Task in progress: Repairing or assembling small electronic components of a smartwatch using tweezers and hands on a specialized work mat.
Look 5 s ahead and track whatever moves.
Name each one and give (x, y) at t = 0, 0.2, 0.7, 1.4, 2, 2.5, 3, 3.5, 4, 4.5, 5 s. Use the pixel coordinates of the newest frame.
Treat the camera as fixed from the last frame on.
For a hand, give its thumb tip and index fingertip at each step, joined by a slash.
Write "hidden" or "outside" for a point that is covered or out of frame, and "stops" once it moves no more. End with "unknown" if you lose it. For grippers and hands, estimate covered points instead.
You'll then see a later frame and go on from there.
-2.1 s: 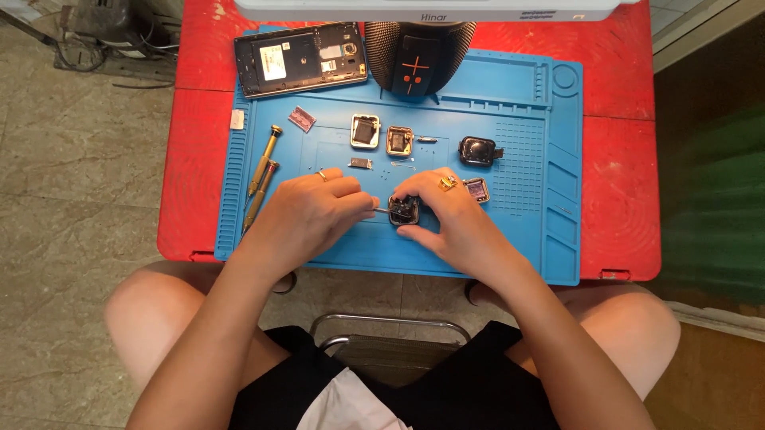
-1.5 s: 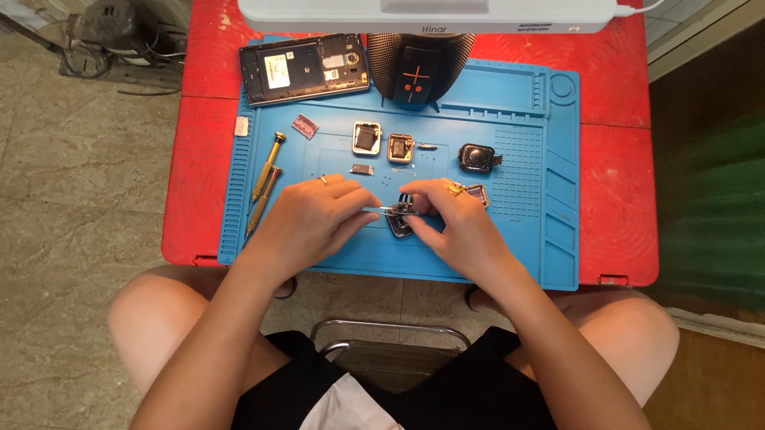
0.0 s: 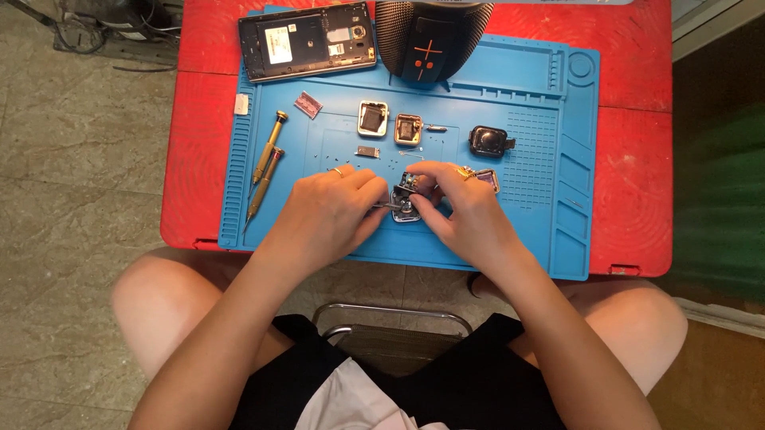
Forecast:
metal tweezers: (382, 205) (388, 209) (373, 201) (344, 177) (301, 150) (303, 151) (313, 152) (319, 141) (302, 123) (305, 137) (347, 165)
black watch circuit board with flex cables: (408, 189) (407, 187) (415, 181) (443, 138) (340, 219) stops
dark gray smartwatch back case: (405, 210) (405, 210) (405, 210) (405, 210) (405, 210) (403, 206) (368, 221) stops
silver smartwatch case: (485, 182) (485, 182) (485, 182) (485, 182) (485, 182) (485, 182) (485, 182) (485, 182) (481, 188) (464, 197) (436, 188)
left hand: (377, 204)/(370, 207) (376, 205)/(371, 211) (383, 211)/(369, 203) (358, 180)/(354, 179) (315, 143)/(314, 148) (314, 144)/(315, 147) (326, 149)/(328, 152) (331, 139)/(340, 143) (306, 133)/(310, 113) (314, 137)/(318, 124) (360, 166)/(370, 153)
right hand: (416, 199)/(409, 171) (417, 199)/(409, 172) (419, 195)/(416, 164) (454, 153)/(444, 163) (342, 231)/(347, 247) (407, 221)/(396, 191) (368, 236)/(360, 208) (518, 162)/(515, 146) (485, 205)/(486, 178) (455, 205)/(452, 198) (439, 180)/(426, 173)

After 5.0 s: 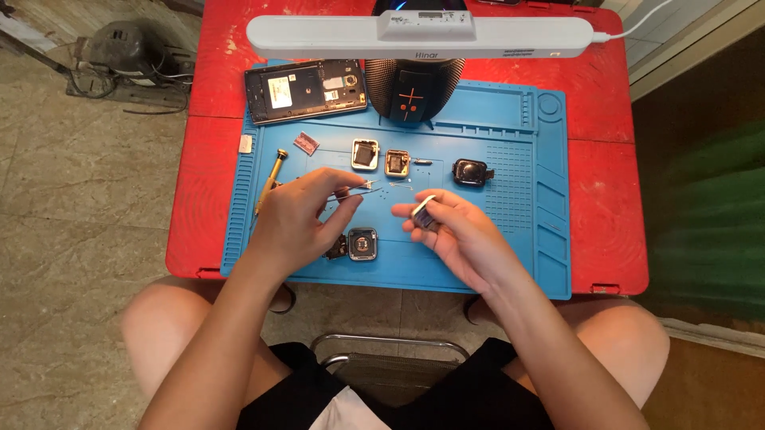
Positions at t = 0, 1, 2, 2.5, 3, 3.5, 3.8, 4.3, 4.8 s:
metal tweezers: (343, 195) (393, 215) (376, 228) (397, 225) (403, 227) (394, 232) (394, 232) (392, 236) (411, 233)
silver smartwatch case: (424, 214) (426, 218) (425, 222) (441, 214) (435, 218) (440, 220) (441, 220) (435, 221) (445, 223)
small purple-pink film piece: hidden (424, 218) (424, 222) (438, 213) (438, 216) (438, 219) (438, 219) (435, 220) (442, 223)
left hand: (355, 196)/(363, 184) (392, 214)/(398, 216) (392, 224)/(395, 233) (396, 223)/(400, 229) (400, 226)/(406, 229) (402, 229)/(410, 234) (402, 231)/(411, 232) (400, 232)/(408, 234) (404, 231)/(416, 242)
right hand: (427, 207)/(415, 201) (437, 203)/(409, 200) (441, 197)/(407, 204) (456, 200)/(440, 191) (451, 205)/(427, 202) (466, 202)/(441, 198) (465, 198)/(443, 195) (465, 207)/(438, 207) (478, 204)/(455, 201)

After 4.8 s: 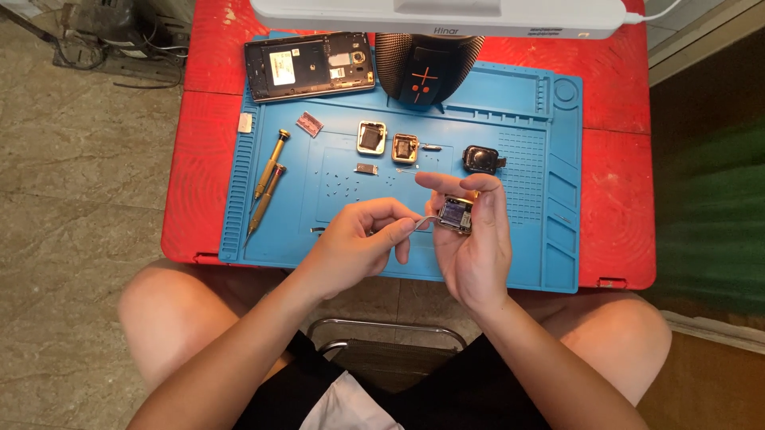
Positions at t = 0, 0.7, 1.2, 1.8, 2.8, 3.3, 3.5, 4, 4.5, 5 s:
metal tweezers: (418, 223) (420, 225) (421, 219) (421, 216) (425, 246) (405, 222) (399, 216) (400, 249) (400, 261) (340, 245)
silver smartwatch case: (455, 215) (453, 214) (452, 214) (451, 212) (429, 225) (425, 231) (425, 231) (425, 230) (422, 232) (411, 222)
left hand: (411, 222)/(423, 233) (414, 224)/(427, 233) (414, 220)/(427, 229) (411, 216)/(421, 229) (402, 219)/(405, 232) (414, 218)/(413, 228) (407, 215)/(408, 227) (392, 223)/(408, 237) (392, 242)/(407, 252) (352, 220)/(371, 234)
right hand: (491, 195)/(467, 191) (488, 189)/(461, 184) (478, 184)/(453, 177) (468, 183)/(443, 174) (440, 202)/(410, 181) (434, 208)/(403, 193) (431, 204)/(398, 186) (427, 240)/(407, 215) (424, 241)/(397, 230) (423, 226)/(393, 211)

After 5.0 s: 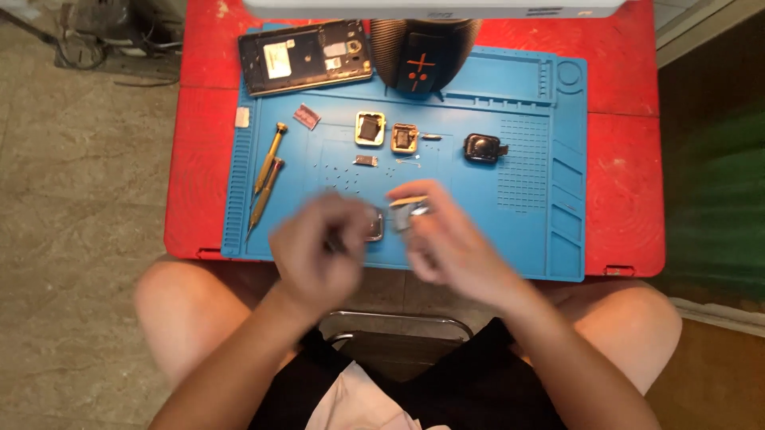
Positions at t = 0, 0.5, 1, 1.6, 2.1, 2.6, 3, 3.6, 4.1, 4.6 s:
metal tweezers: (336, 236) (327, 187) (369, 225) (370, 224) (371, 226) (320, 138) (237, 122) (220, 145) (247, 159) (247, 159)
silver smartwatch case: (410, 213) (424, 212) (444, 223) (450, 223) (446, 229) (444, 199) (444, 208) (441, 207) stops
small purple-pink film piece: hidden (377, 197) (406, 217) (406, 212) (405, 219) (358, 166) (328, 132) stops
brass screwdriver with red cap: (265, 193) (265, 193) (265, 193) (265, 193) (265, 193) (265, 193) (265, 193) (265, 193) (271, 176) (276, 178)
left hand: (348, 212)/(368, 225) (372, 191)/(373, 189) (396, 215)/(397, 216) (397, 209)/(393, 221) (406, 221)/(395, 223) (320, 140)/(317, 135) (247, 128)/(241, 128) (247, 145)/(238, 142) (270, 186)/(257, 193) (271, 190)/(260, 198)
right hand: (422, 216)/(391, 202) (419, 217)/(399, 205) (415, 220)/(415, 222) (418, 210)/(416, 215) (416, 217)/(412, 218) (437, 210)/(429, 188) (442, 213)/(430, 202) (437, 232)/(437, 195) (444, 223)/(439, 191) (434, 222)/(440, 191)

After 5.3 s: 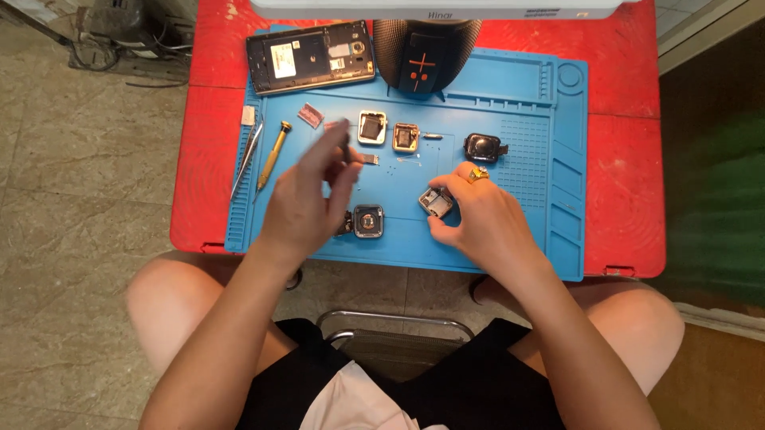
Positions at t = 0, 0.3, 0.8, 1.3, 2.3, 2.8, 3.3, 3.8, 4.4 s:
black watch circuit board with flex cables: (345, 222) hidden hidden hidden (340, 224) (342, 225) (433, 173) (450, 173) (449, 169)
dark gray smartwatch back case: (368, 221) (368, 221) (368, 221) (368, 221) hidden hidden (463, 179) (474, 180) hidden
brass screwdriver with red cap: (345, 148) (389, 184) (392, 186) (392, 192) (313, 154) (314, 153) (301, 149) (327, 152) (366, 183)
left hand: (353, 162)/(344, 125) (397, 194)/(390, 163) (398, 190)/(380, 161) (395, 199)/(380, 174) (303, 143)/(291, 110) (307, 143)/(293, 109) (292, 135)/(276, 99) (321, 138)/(313, 105) (368, 183)/(361, 150)
right hand: (434, 221)/(436, 193) (429, 225)/(430, 201) (418, 231)/(424, 194) (406, 238)/(417, 185) (348, 233)/(346, 218) (347, 229)/(351, 223) (441, 182)/(439, 169) (460, 187)/(459, 170) (450, 230)/(436, 195)

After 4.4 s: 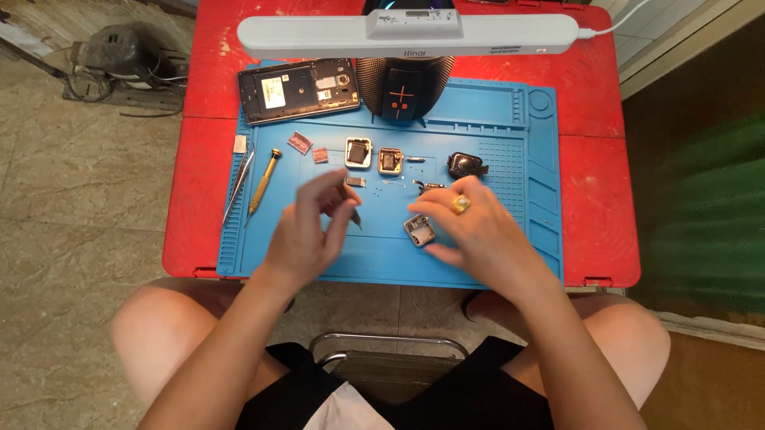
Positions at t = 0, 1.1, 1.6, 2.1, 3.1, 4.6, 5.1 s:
silver smartwatch case: (420, 231) (395, 232) stops
brass screwdriver with red cap: (350, 205) (359, 198) (359, 199) (362, 198) (358, 195) (329, 186) (294, 174)
left hand: (353, 205)/(345, 175) (366, 214)/(356, 169) (367, 212)/(351, 167) (369, 212)/(356, 166) (370, 211)/(352, 166) (344, 196)/(311, 148) (313, 186)/(271, 141)
right hand: (434, 247)/(418, 214) (393, 247)/(396, 225) (399, 241)/(402, 229) (396, 239)/(397, 227) (400, 242)/(399, 224) (393, 218)/(398, 227) (393, 185)/(399, 192)

